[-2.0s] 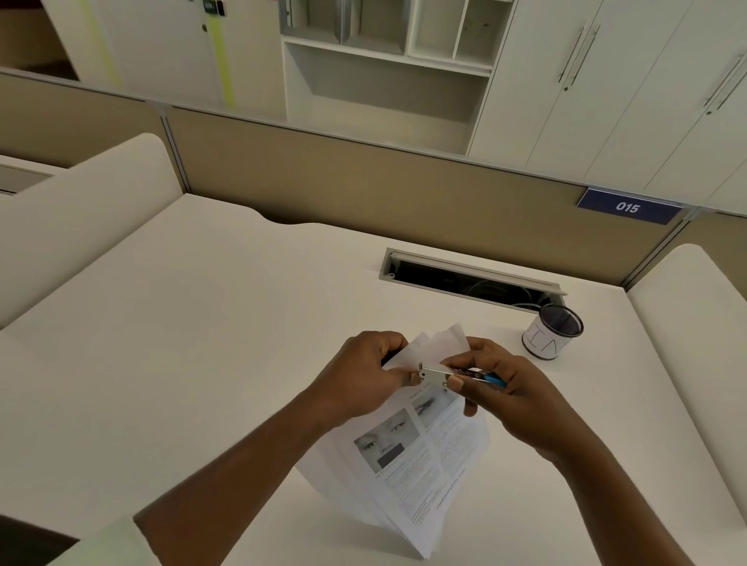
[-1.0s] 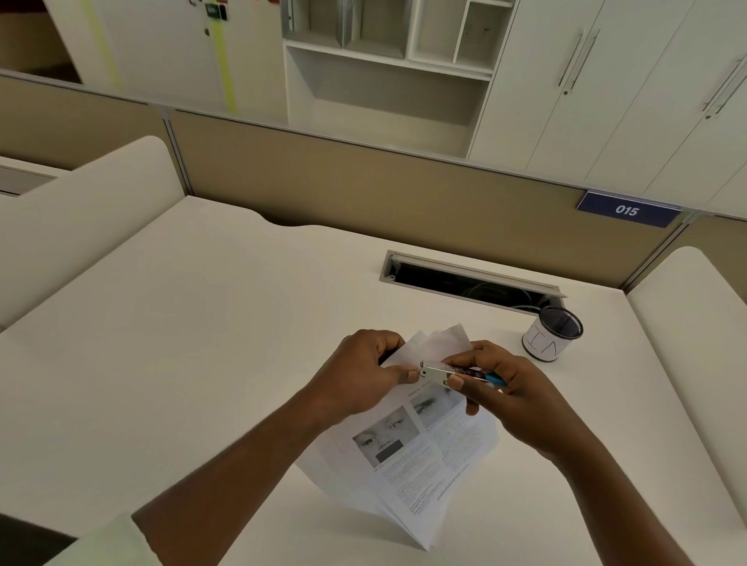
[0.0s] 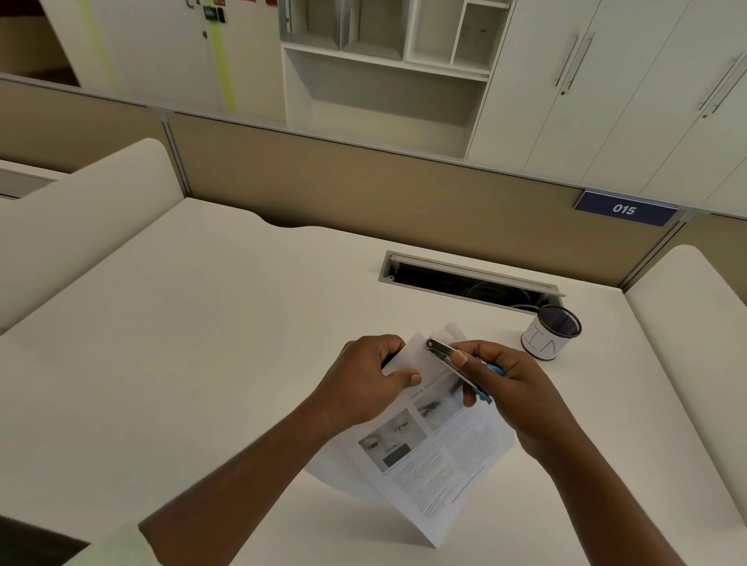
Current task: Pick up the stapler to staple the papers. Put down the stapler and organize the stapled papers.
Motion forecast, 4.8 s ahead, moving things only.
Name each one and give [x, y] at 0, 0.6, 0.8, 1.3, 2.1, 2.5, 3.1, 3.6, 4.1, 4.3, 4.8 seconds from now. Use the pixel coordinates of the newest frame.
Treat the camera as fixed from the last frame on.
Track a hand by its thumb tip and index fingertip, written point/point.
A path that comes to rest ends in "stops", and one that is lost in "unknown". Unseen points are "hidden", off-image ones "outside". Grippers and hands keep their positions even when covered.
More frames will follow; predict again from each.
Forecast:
stack of printed papers: [414, 447] [424, 430] [422, 403] [406, 360] [406, 396] [397, 394] [393, 390] [390, 387] [386, 365] [385, 379] [378, 407]
silver and blue stapler: [462, 366] [466, 370] [462, 374] [430, 399] [374, 478] [465, 411] [506, 404] [505, 400] [508, 406] stops
left hand: [420, 369]/[414, 366] [415, 357]/[409, 360] [409, 344]/[396, 350] [388, 344]/[385, 335] [357, 416]/[360, 414] [344, 416]/[346, 413] [335, 411]/[340, 408] [330, 403]/[336, 403] [342, 392]/[342, 394] [344, 391]/[339, 400] [353, 389]/[350, 396]
right hand: [459, 354]/[442, 356] [462, 363]/[445, 358] [455, 375]/[442, 362] [425, 404]/[421, 377] [371, 485]/[367, 463] [469, 409]/[462, 397] [506, 426]/[512, 401] [496, 405]/[515, 389] [361, 400]/[358, 391] [355, 404]/[353, 396] [366, 399]/[369, 398]

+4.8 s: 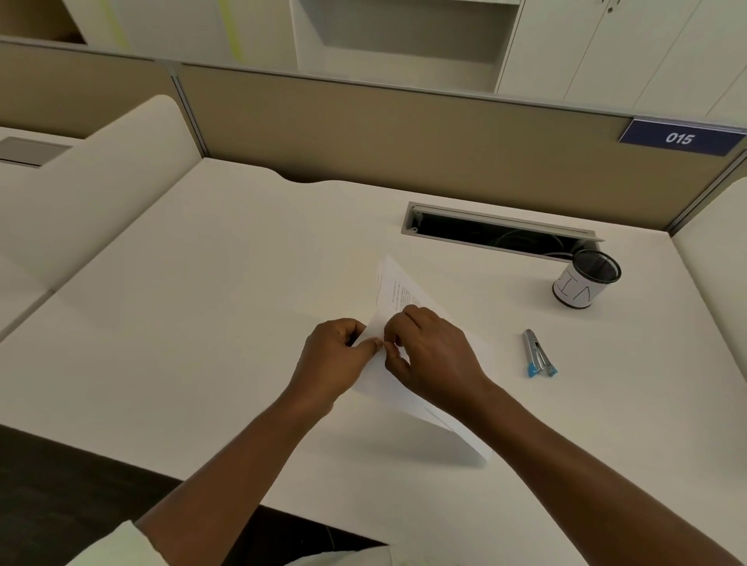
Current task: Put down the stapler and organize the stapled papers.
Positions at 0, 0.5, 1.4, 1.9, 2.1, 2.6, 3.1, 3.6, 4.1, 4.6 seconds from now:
stack of printed papers: [404, 350] [398, 375] [407, 349] [416, 370] [412, 365] [422, 357] [424, 357] [429, 358] [432, 351] [421, 347]
left hand: [379, 334]/[376, 341] [365, 344]/[365, 352] [374, 280]/[374, 285] [381, 286]/[375, 285] [386, 303]/[376, 299] [388, 310]/[379, 300] [391, 310]/[381, 299] [392, 309]/[386, 303] [384, 307]/[389, 304] [375, 317]/[377, 308]
right hand: [392, 343]/[395, 342] [414, 345]/[413, 345] [446, 316]/[447, 320] [460, 332]/[458, 337] [464, 336]/[462, 344] [505, 297]/[505, 299] [608, 263]/[606, 266] [592, 260]/[602, 253] [477, 324]/[482, 323] [465, 338]/[458, 326]

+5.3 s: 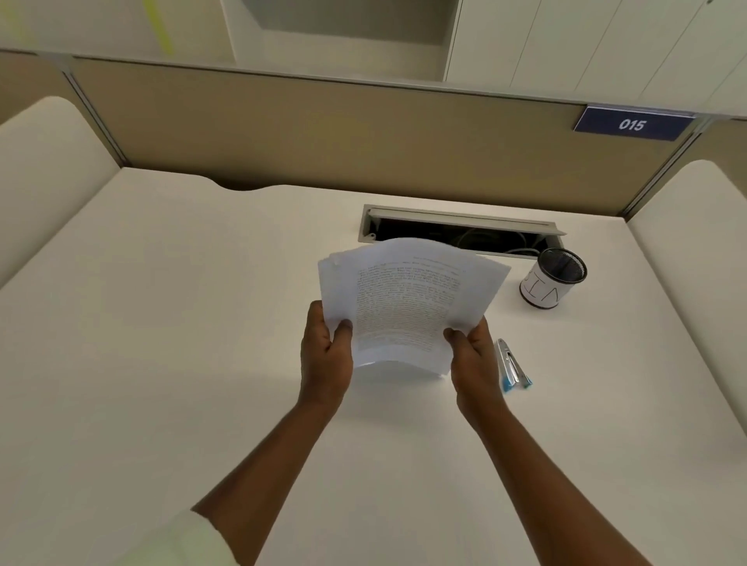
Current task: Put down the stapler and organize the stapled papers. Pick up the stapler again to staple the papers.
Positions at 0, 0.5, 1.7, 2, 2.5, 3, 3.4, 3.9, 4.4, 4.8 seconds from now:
stack of printed papers: [405, 303] [415, 309] [413, 313] [414, 314] [400, 372] [363, 421] [372, 452] [373, 452] [365, 459] [364, 459]
left hand: [345, 320]/[348, 299] [356, 320]/[354, 308] [332, 255]/[346, 231] [331, 246]/[344, 230] [340, 271]/[343, 257] [355, 338]/[354, 345] [391, 364]/[390, 367] [403, 375]/[402, 378] [394, 380]/[393, 384] [391, 380]/[391, 382]
right hand: [448, 336]/[451, 304] [447, 327]/[457, 308] [459, 324]/[455, 309] [461, 321]/[456, 305] [452, 365]/[447, 351] [452, 377]/[471, 352] [422, 355]/[424, 358] [441, 372]/[438, 384] [487, 387]/[531, 384] [503, 375]/[520, 361]

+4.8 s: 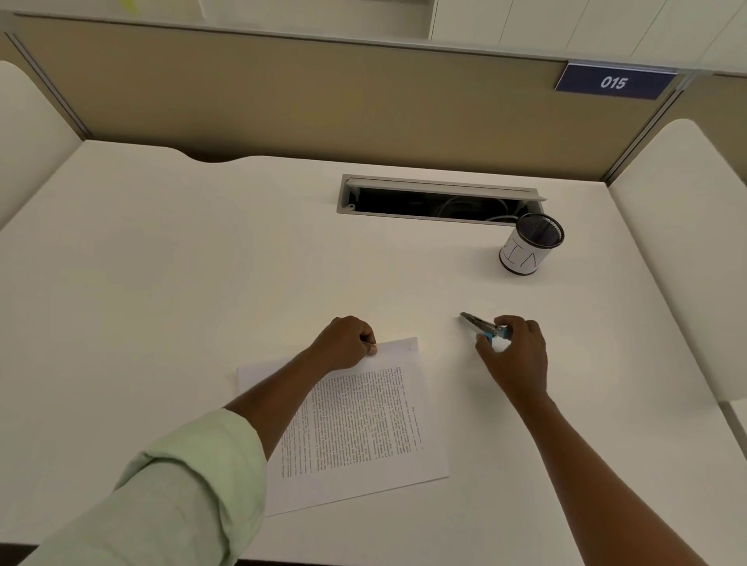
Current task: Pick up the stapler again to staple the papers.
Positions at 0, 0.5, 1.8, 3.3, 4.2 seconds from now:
stack of printed papers: [344, 425] [344, 423] [348, 417] [350, 418] [355, 414]
silver and blue stapler: [486, 328] [474, 340] [428, 341] [424, 338] [487, 333]
left hand: [370, 348]/[370, 351] [371, 347]/[369, 349] [381, 345]/[382, 349] [387, 344]/[388, 348] [364, 336]/[361, 341]
right hand: [480, 340]/[496, 325] [480, 308]/[465, 315] [401, 365]/[402, 332] [407, 359]/[409, 348] [467, 341]/[484, 325]

